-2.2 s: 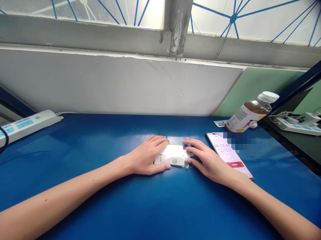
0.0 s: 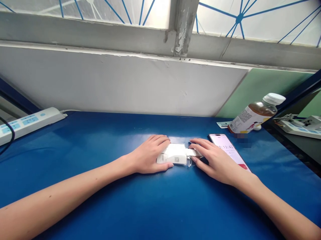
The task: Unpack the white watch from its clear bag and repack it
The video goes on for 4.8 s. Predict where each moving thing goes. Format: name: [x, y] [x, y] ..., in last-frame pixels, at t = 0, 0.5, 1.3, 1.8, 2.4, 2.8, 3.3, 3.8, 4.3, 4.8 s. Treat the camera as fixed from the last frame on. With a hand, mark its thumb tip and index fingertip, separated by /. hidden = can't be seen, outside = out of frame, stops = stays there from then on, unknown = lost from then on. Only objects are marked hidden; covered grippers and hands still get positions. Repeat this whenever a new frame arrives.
white wristwatch: [193, 153] [193, 152] [194, 149] [198, 144] [202, 142] [193, 158] [197, 135] [181, 131] stops
left hand: [172, 167]/[174, 147] [172, 166]/[173, 147] [172, 166]/[173, 146] [172, 166]/[173, 146] [176, 169]/[174, 136] [186, 173]/[193, 149] [188, 160]/[186, 163] [188, 151]/[201, 164] [190, 146]/[193, 169] [185, 143]/[197, 163]
right hand: [194, 157]/[188, 150] [195, 156]/[190, 151] [193, 152]/[192, 149] [198, 148]/[200, 145] [202, 145]/[210, 121] [191, 162]/[185, 151] [187, 128]/[196, 129] [180, 114]/[170, 116] [173, 122]/[160, 126] [172, 124]/[162, 123]

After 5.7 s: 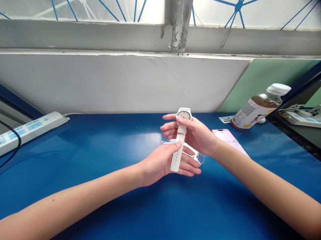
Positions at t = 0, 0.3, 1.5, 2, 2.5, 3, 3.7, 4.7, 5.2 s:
white wristwatch: [182, 129] [182, 129] [181, 131] [192, 124] [182, 124] [178, 129] [181, 134] [180, 135] [179, 135]
left hand: [186, 139]/[197, 157] [186, 143]/[198, 158] [188, 143]/[197, 157] [198, 159]/[204, 152] [184, 138]/[189, 133] [184, 136]/[187, 145] [192, 144]/[193, 158] [188, 144]/[190, 154] [184, 142]/[188, 155]
right hand: [175, 117]/[165, 118] [176, 120]/[164, 119] [173, 120]/[165, 125] [192, 100]/[181, 109] [183, 105]/[183, 117] [176, 113]/[175, 124] [173, 118]/[168, 126] [170, 124]/[165, 124] [171, 123]/[167, 124]

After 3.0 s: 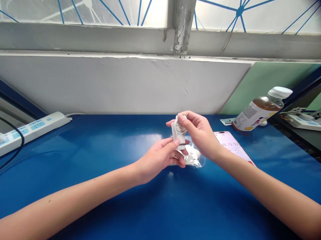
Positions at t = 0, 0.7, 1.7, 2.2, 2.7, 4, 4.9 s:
left hand: [185, 138]/[188, 147] [193, 146]/[194, 160] [189, 146]/[191, 156] [185, 144]/[189, 157] [187, 143]/[189, 157] [192, 153]/[199, 167] [190, 145]/[194, 157]
right hand: [178, 115]/[176, 125] [175, 120]/[169, 127] [171, 125]/[166, 125] [172, 124]/[168, 126] [170, 129]/[168, 127] [178, 118]/[174, 116] [178, 117]/[166, 118]

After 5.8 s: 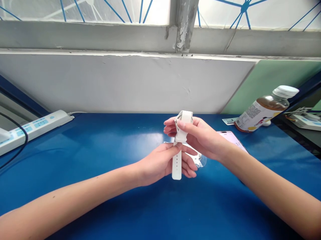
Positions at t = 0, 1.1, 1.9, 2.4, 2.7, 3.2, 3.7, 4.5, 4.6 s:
white wristwatch: [181, 134] [198, 118] [182, 125] [180, 131] [182, 136] [185, 137] [188, 144] [199, 146] [201, 145]
left hand: [188, 141]/[197, 156] [191, 155]/[211, 170] [188, 141]/[189, 142] [192, 145]/[191, 164] [191, 144]/[195, 159] [195, 147]/[197, 156] [179, 147]/[188, 148] [182, 166]/[184, 147] [181, 166]/[184, 146]
right hand: [177, 120]/[168, 125] [195, 102]/[185, 99] [182, 115]/[179, 116] [179, 124]/[172, 116] [180, 120]/[169, 112] [180, 124]/[170, 115] [196, 150]/[188, 141] [208, 146]/[202, 145] [211, 145]/[205, 145]

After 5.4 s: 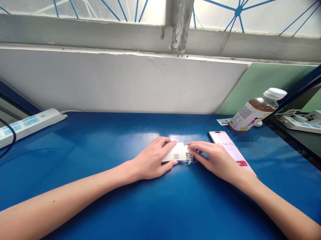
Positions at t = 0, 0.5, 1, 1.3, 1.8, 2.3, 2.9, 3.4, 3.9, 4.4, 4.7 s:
right hand: [193, 153]/[186, 151] [194, 156]/[187, 157] [194, 157]/[187, 153] [193, 159]/[185, 157] [195, 153]/[190, 143] [191, 162]/[182, 153] [190, 161]/[183, 153] [190, 163]/[180, 153] [190, 163]/[179, 151] stops

